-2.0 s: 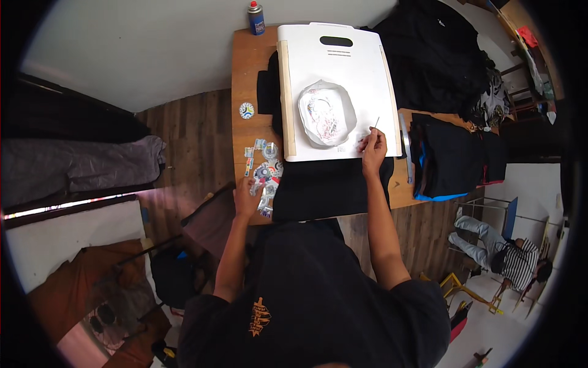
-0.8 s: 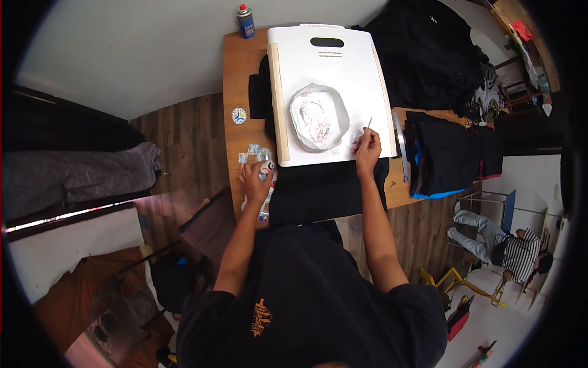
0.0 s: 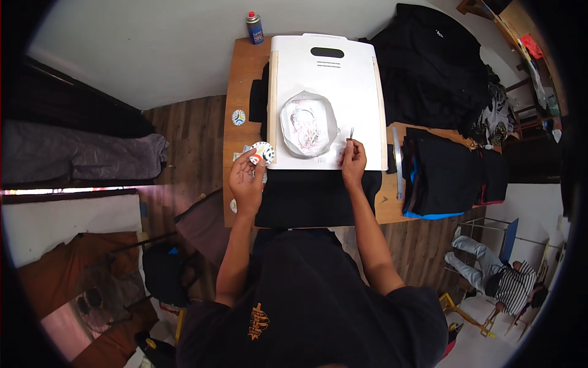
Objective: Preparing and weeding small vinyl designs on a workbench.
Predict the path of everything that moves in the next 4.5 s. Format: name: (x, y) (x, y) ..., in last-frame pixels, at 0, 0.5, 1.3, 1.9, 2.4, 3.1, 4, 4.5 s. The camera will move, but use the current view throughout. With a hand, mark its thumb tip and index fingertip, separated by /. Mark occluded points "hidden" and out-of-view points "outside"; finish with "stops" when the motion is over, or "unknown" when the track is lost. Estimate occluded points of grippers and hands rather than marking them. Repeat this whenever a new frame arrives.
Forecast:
round white decal with orange and black pattern: (262, 154) (270, 159) (286, 161) (288, 161) (289, 161) (295, 163) stops
small dark blue thread snips: (351, 139) (348, 132) (338, 150) (314, 169) (322, 172) (312, 170) stops
white tub of vinyl scraps: (309, 124) (309, 124) (313, 138) stops
left hand: (259, 159)/(251, 145) (262, 160)/(261, 150) (282, 163)/(279, 149) (284, 163)/(283, 149) (285, 163)/(284, 149) (289, 165)/(288, 150) stops
right hand: (347, 140)/(343, 139) (339, 125)/(337, 128) (334, 148)/(331, 148) (317, 168)/(302, 178) (326, 162)/(308, 172) (315, 169)/(302, 179) stops

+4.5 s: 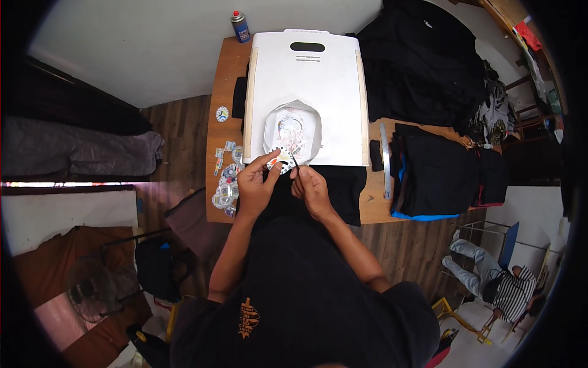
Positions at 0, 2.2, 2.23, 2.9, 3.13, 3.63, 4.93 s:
round white decal with orange and black pattern: (280, 161) (283, 164) (283, 164) (287, 166) (287, 167) (284, 175) (280, 162)
small dark blue thread snips: (296, 166) (300, 165) (302, 167) (311, 162) (307, 166) (306, 166) (301, 167)
right hand: (300, 165)/(287, 175) (302, 165)/(290, 175) (303, 164)/(291, 173) (294, 159)/(295, 159) (292, 166)/(294, 166) (290, 168)/(290, 168) (305, 170)/(292, 179)

